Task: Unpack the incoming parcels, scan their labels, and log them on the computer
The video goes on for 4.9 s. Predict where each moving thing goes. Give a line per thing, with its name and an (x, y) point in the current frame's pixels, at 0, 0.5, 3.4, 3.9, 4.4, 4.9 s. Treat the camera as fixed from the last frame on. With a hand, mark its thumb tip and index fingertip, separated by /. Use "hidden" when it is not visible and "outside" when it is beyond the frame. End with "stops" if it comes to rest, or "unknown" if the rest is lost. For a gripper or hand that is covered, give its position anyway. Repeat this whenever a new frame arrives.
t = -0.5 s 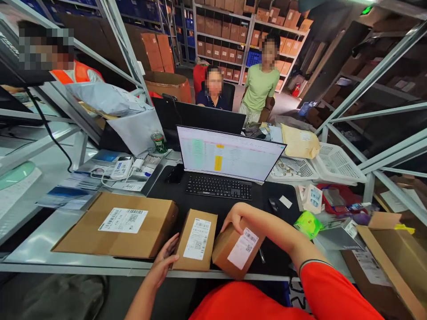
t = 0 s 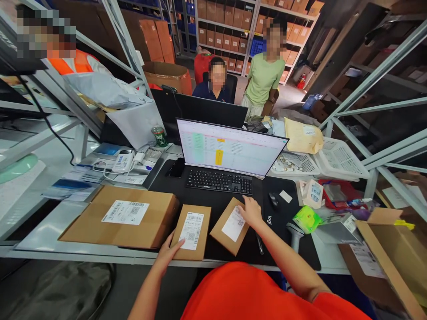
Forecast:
small cardboard parcel with white label: (191, 232) (192, 229) hidden hidden hidden (260, 225)
small cardboard parcel with white label: (232, 226) (223, 229) (223, 231) (222, 228) (197, 228) (197, 228)
grey handheld barcode scanner: (295, 234) (295, 234) (303, 237) stops
right hand: (237, 208)/(236, 197) (232, 214)/(231, 202) (298, 236)/(307, 229) (229, 234)/(233, 216) unknown

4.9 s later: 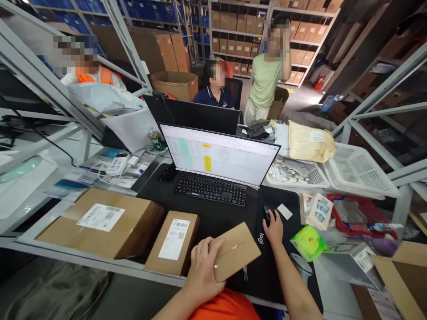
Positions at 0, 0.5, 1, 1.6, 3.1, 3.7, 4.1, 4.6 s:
small cardboard parcel with white label: (234, 252) (227, 269) (220, 269) (220, 264) (215, 257) (211, 250) (220, 256) (221, 256)
slim black utility knife: (245, 271) (245, 271) (245, 271) (245, 271) (226, 257) (211, 246) (235, 265) (250, 244)
left hand: (217, 279)/(222, 241) (201, 286)/(226, 258) (194, 281)/(217, 255) (196, 273)/(217, 252) (202, 267)/(208, 264) (203, 266)/(209, 264) (206, 266)/(212, 256) (211, 259)/(223, 254)
right hand: (266, 219)/(268, 211) (267, 217)/(267, 209) (267, 217)/(267, 209) (247, 265)/(248, 251) (232, 271)/(229, 258) (218, 260)/(215, 247) (244, 281)/(237, 262) (243, 262)/(248, 243)

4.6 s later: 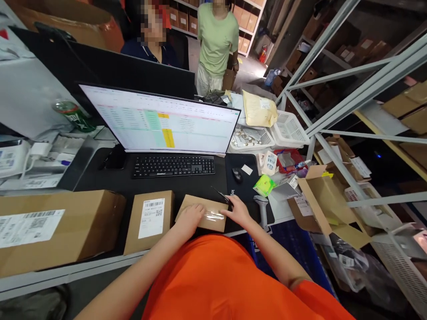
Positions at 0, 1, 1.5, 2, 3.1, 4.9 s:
small cardboard parcel with white label: (204, 214) (204, 212) (204, 215) (207, 211) (202, 206) (207, 191)
slim black utility knife: (225, 198) (229, 193) (238, 205) (238, 218) (259, 199) (242, 208)
purple and white packet: hidden (207, 217) (207, 217) (207, 217) (203, 204) (209, 190)
left hand: (195, 220)/(205, 213) (197, 221)/(201, 224) (202, 227)/(205, 224) (210, 210)/(216, 200) (203, 195)/(201, 184) (201, 192)/(187, 180)
right hand: (223, 211)/(224, 197) (219, 209)/(223, 199) (240, 210)/(235, 206) (241, 225)/(238, 218) (264, 208)/(258, 204) (247, 215)/(237, 219)

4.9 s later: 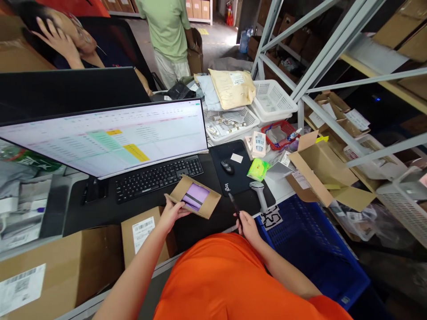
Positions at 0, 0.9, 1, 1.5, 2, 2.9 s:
small cardboard parcel with white label: (195, 197) (197, 201) (197, 201) (192, 209) (193, 207) (191, 210)
slim black utility knife: (234, 204) (225, 200) stops
purple and white packet: (195, 196) (196, 196) (195, 196) (192, 207) (192, 205) (187, 204)
left hand: (186, 202)/(171, 193) (185, 197)/(175, 186) (184, 197)/(176, 186) (166, 200)/(166, 208) (175, 212)/(162, 201) (172, 220)/(165, 204)
right hand: (241, 210)/(234, 215) (207, 211)/(200, 208) (200, 211)/(196, 207) (217, 203)/(207, 201) (217, 209)/(208, 207) (193, 198)/(196, 191)

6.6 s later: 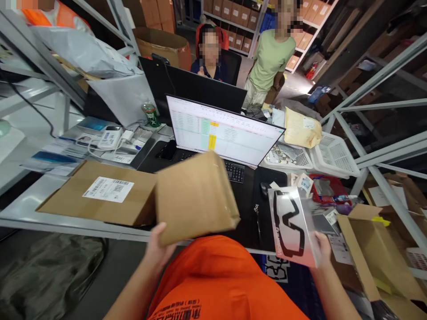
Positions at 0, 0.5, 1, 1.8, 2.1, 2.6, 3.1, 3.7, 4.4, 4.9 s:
small cardboard parcel with white label: (195, 197) (154, 193) (110, 189) stops
grey handheld barcode scanner: (289, 231) (289, 231) (289, 231) (289, 228) (288, 221) (276, 220) (241, 228) (288, 218) (279, 222) (281, 226)
purple and white packet: hidden (187, 211) (187, 211) (191, 212) (194, 210) (199, 200) (206, 194) (195, 207) (193, 207) (191, 209)
white product box with black graphic: (292, 226) (244, 206) (242, 211) stops
right hand: (308, 228)/(291, 224) (256, 209)/(239, 210) (252, 210)/(237, 213) (280, 229)/(280, 229) (278, 231)/(276, 230) (269, 235)/(267, 231) (240, 247)/(233, 238) (280, 223)/(282, 224) (278, 224)/(282, 218) (240, 215)/(249, 195)

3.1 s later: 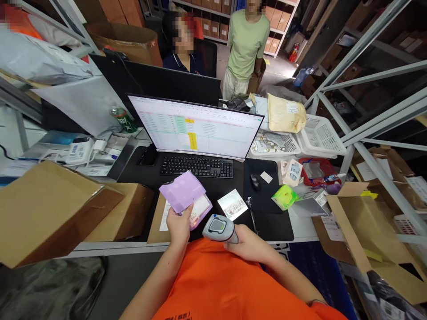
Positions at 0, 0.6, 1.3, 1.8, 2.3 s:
grey handheld barcode scanner: (221, 229) (277, 208) (271, 212) (271, 216) (271, 216)
purple and white packet: (186, 197) (176, 213) (174, 213) (174, 214) (172, 219)
left hand: (192, 203)/(184, 201) (180, 214)/(170, 219) (176, 216)/(167, 221) (174, 220)/(168, 222) (174, 224)/(168, 223)
right hand: (225, 248)/(219, 239) (271, 214)/(274, 214) (270, 214)/(275, 207) (228, 212)/(235, 191) (230, 210)/(237, 186)

